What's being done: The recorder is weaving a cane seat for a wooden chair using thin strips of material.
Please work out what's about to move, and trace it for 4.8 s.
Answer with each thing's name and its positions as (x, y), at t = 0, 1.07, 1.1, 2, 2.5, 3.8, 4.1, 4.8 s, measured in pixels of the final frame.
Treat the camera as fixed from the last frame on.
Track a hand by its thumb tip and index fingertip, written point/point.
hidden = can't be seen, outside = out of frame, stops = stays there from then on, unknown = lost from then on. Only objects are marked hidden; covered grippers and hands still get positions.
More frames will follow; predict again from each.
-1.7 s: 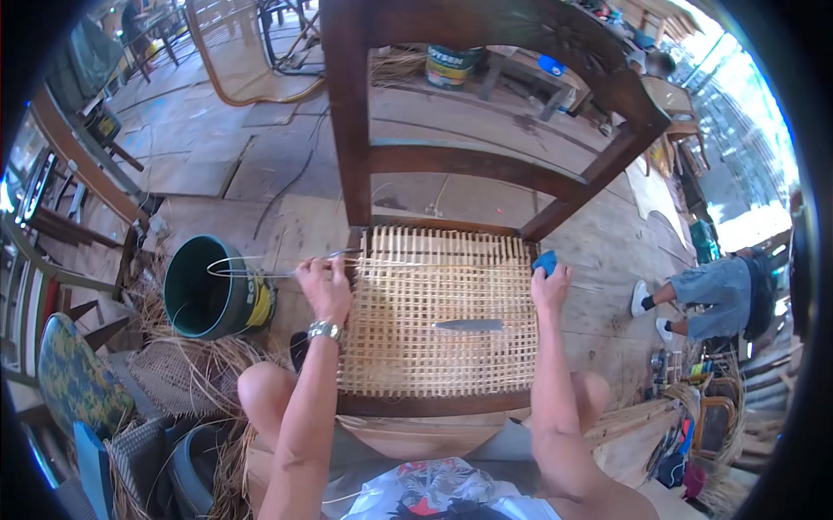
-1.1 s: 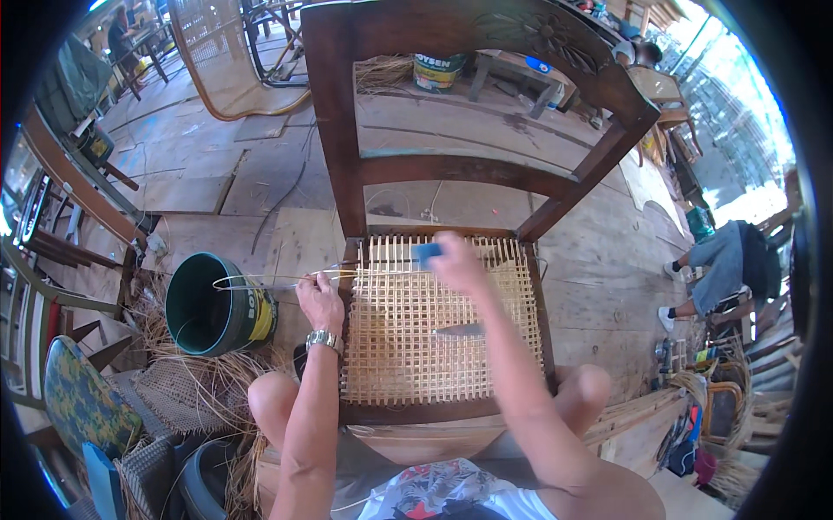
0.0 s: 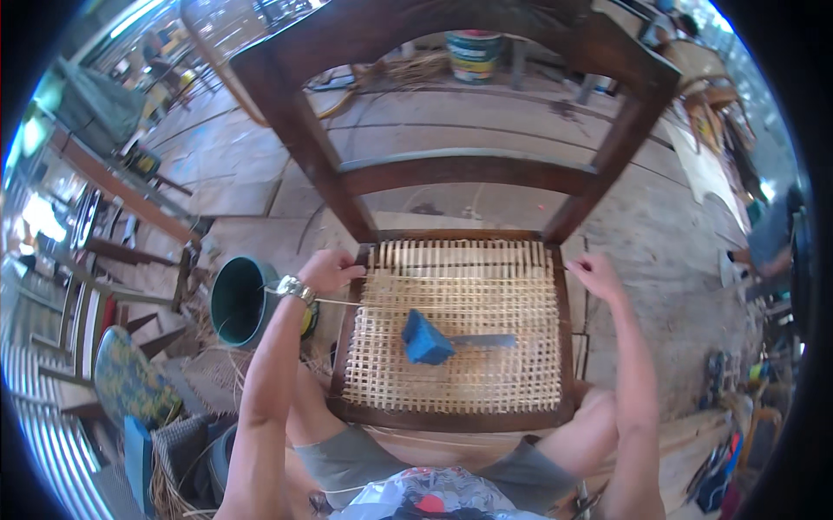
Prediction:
steel knife: (483, 341) (483, 341) (483, 341) (483, 341) (483, 341) (483, 341) (483, 341) (476, 313)
thin cane strip: (341, 302) (473, 264) (474, 265) (322, 299) (364, 307) (492, 322) (475, 284) (471, 264)
left hand: (360, 272)/(350, 268) (359, 230)/(323, 210) (373, 231)/(333, 213) (195, 311)/(198, 315) (505, 324)/(496, 317) (476, 321)/(475, 322) (443, 354)/(436, 332) (463, 336)/(461, 319)
right hand: (570, 266)/(577, 270) (556, 271)/(561, 260) (548, 277)/(552, 266) (549, 283)/(554, 287) (583, 298)/(586, 257) (517, 331)/(517, 325) (563, 296)/(555, 292) (545, 255)/(540, 251)

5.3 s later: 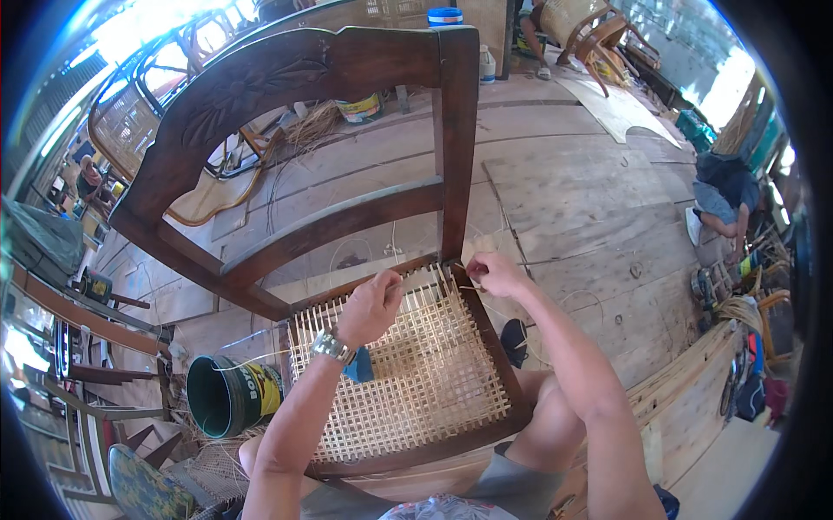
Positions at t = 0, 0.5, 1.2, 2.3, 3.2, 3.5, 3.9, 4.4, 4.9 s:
blue sponge: (359, 365) (352, 389) (406, 412) stops
steel knife: (409, 278) (350, 361) hidden (412, 294) (428, 290) (431, 294) (435, 299) (438, 293) (440, 293)
thin cane strip: (436, 282) (462, 256) (457, 262) (443, 262) (441, 264) (444, 272) (438, 272) (444, 264) (444, 268)
left hand: (403, 293)/(396, 281) (361, 375)/(336, 366) (395, 367)/(385, 359) (408, 296)/(403, 297) (417, 290)/(411, 291) (425, 288)/(420, 290) (431, 301)/(418, 305) (433, 292)/(422, 295) (438, 292)/(427, 296)
right hand: (474, 271)/(471, 271) (475, 261)/(474, 260) (468, 267)/(467, 266) (451, 269)/(455, 267) (450, 269)/(454, 266) (446, 276)/(452, 270) (442, 277)/(451, 273) (448, 269)/(457, 266) (452, 272)/(460, 270)

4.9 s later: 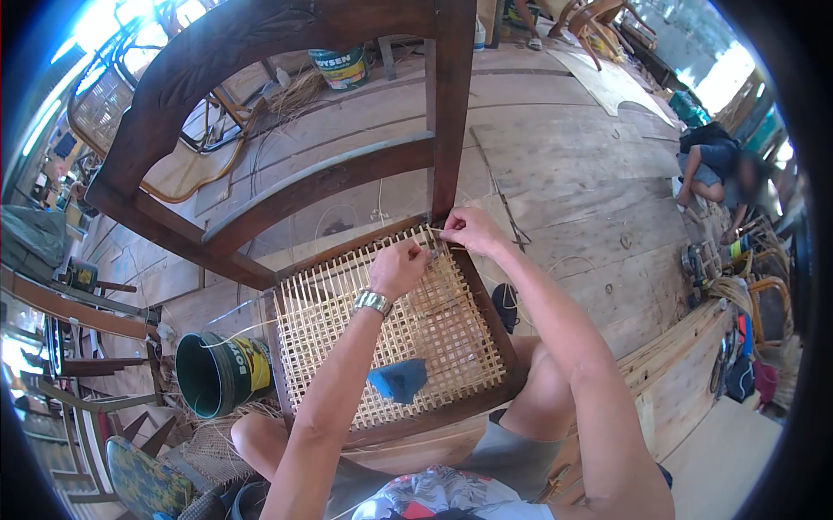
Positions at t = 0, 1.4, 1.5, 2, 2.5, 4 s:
steel knife: (431, 256) (429, 252) (430, 251) (361, 245) (399, 261) (413, 263)
thin cane strip: (435, 230) (450, 247) (448, 245) (387, 249) (419, 245) (419, 247)
left hand: (429, 255)/(417, 259) (435, 259)/(417, 254) (433, 256)/(419, 255) (357, 255)/(343, 263) (396, 257)/(387, 258) (411, 263)/(399, 271)
right hand: (443, 234)/(451, 233) (456, 247)/(460, 242) (454, 248)/(458, 244) (404, 258)/(402, 255) (424, 241)/(429, 240) (426, 242)/(439, 240)

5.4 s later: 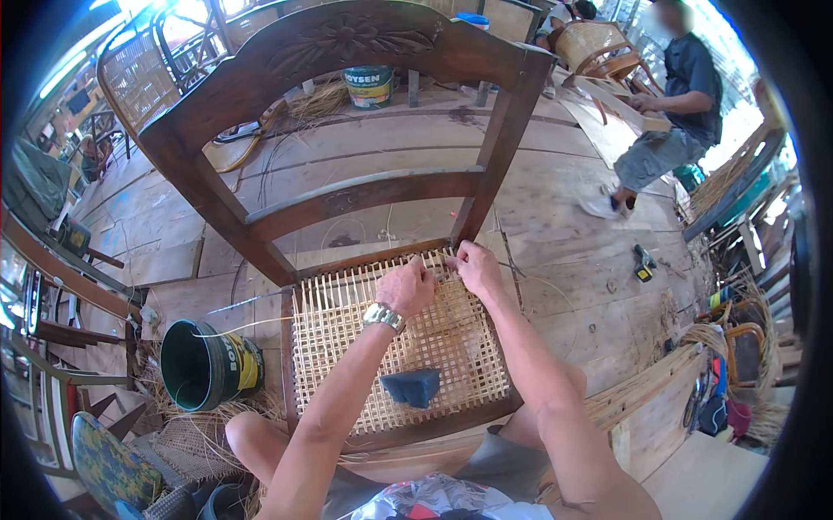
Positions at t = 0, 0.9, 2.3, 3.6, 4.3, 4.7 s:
steel knife: (433, 269) (440, 265) (436, 277) (431, 277) (428, 273) (326, 296)
thin cane strip: (445, 261) (448, 259) (448, 269) (453, 269) (449, 270) (341, 291)
left hand: (430, 273)/(418, 276) (437, 269)/(423, 271) (437, 285)/(420, 277) (423, 282)/(415, 280) (421, 276)/(399, 280) (318, 297)/(302, 305)
right hand: (450, 260)/(463, 259) (446, 261)/(456, 259) (457, 270)/(461, 270) (463, 270)/(465, 269) (460, 274)/(456, 269) (354, 293)/(354, 289)

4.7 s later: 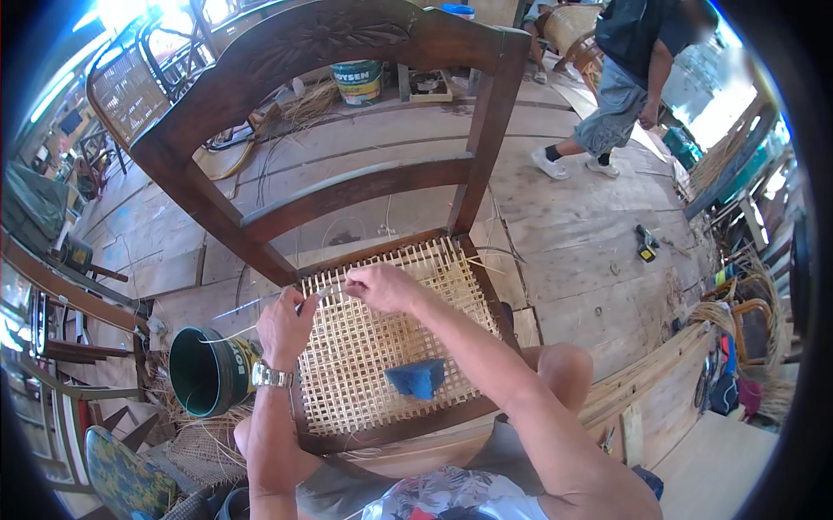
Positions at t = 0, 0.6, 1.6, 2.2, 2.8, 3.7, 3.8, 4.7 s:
steel knife: (323, 294) (395, 276) (401, 281) (411, 273) stops
thin cane strip: (338, 287) (411, 249) (405, 265) (416, 262) (425, 263) (441, 268) (440, 267) (427, 265)
left hand: (315, 295)/(299, 304) (386, 274)/(378, 276) (398, 281)/(387, 290) (407, 273)/(393, 278) (408, 272)/(395, 276) (409, 285)/(397, 276) (408, 285)/(396, 276) (414, 268)/(397, 277)
right hand: (351, 289)/(351, 285) (426, 253)/(430, 252) (410, 262)/(424, 256) (419, 262)/(431, 255) (424, 261)/(441, 255) (453, 264)/(453, 260) (450, 264)/(451, 261) (437, 270)/(440, 267)

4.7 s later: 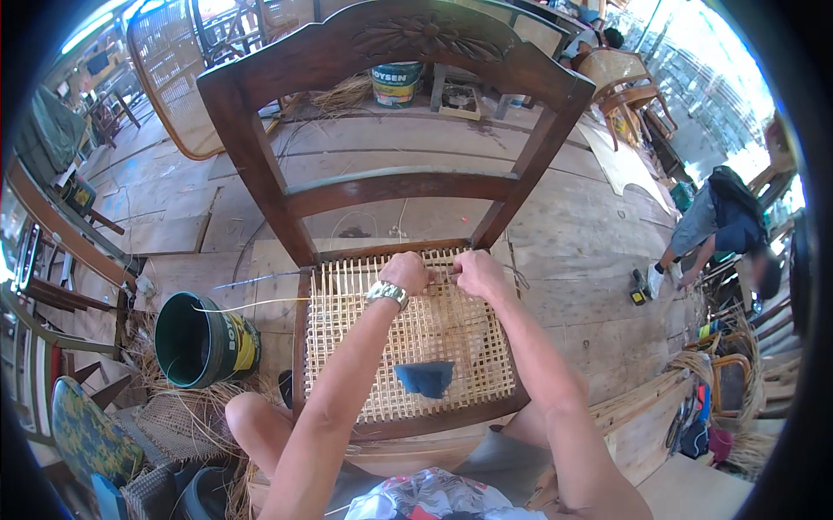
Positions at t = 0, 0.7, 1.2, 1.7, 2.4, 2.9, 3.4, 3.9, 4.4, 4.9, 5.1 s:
steel knife: (436, 274) (338, 274) (395, 278) (172, 273) (294, 274) (179, 290) (406, 282) (409, 273) (404, 273) (413, 273) (365, 266)
thin cane strip: (448, 272) (412, 282) (446, 273) (452, 279) (463, 276) (409, 286) (448, 277) (448, 273) (446, 276) (444, 281) (430, 281)
left hand: (436, 272)/(417, 278) (331, 289)/(324, 288) (382, 285)/(367, 286) (164, 299)/(158, 281) (288, 290)/(280, 289) (182, 301)/(172, 286) (402, 290)/(391, 285) (401, 285)/(389, 283) (409, 285)/(389, 284) (417, 286)/(396, 286) (370, 277)/(350, 285)
right hand: (457, 278)/(459, 276) (495, 270)/(503, 266) (537, 270)/(545, 274) (560, 255)/(569, 264) (598, 237)/(605, 241) (522, 269)/(522, 255) (493, 274)/(493, 263) (490, 273)/(485, 268) (493, 271)/(490, 269) (490, 268)/(495, 270) (492, 268)/(497, 268)

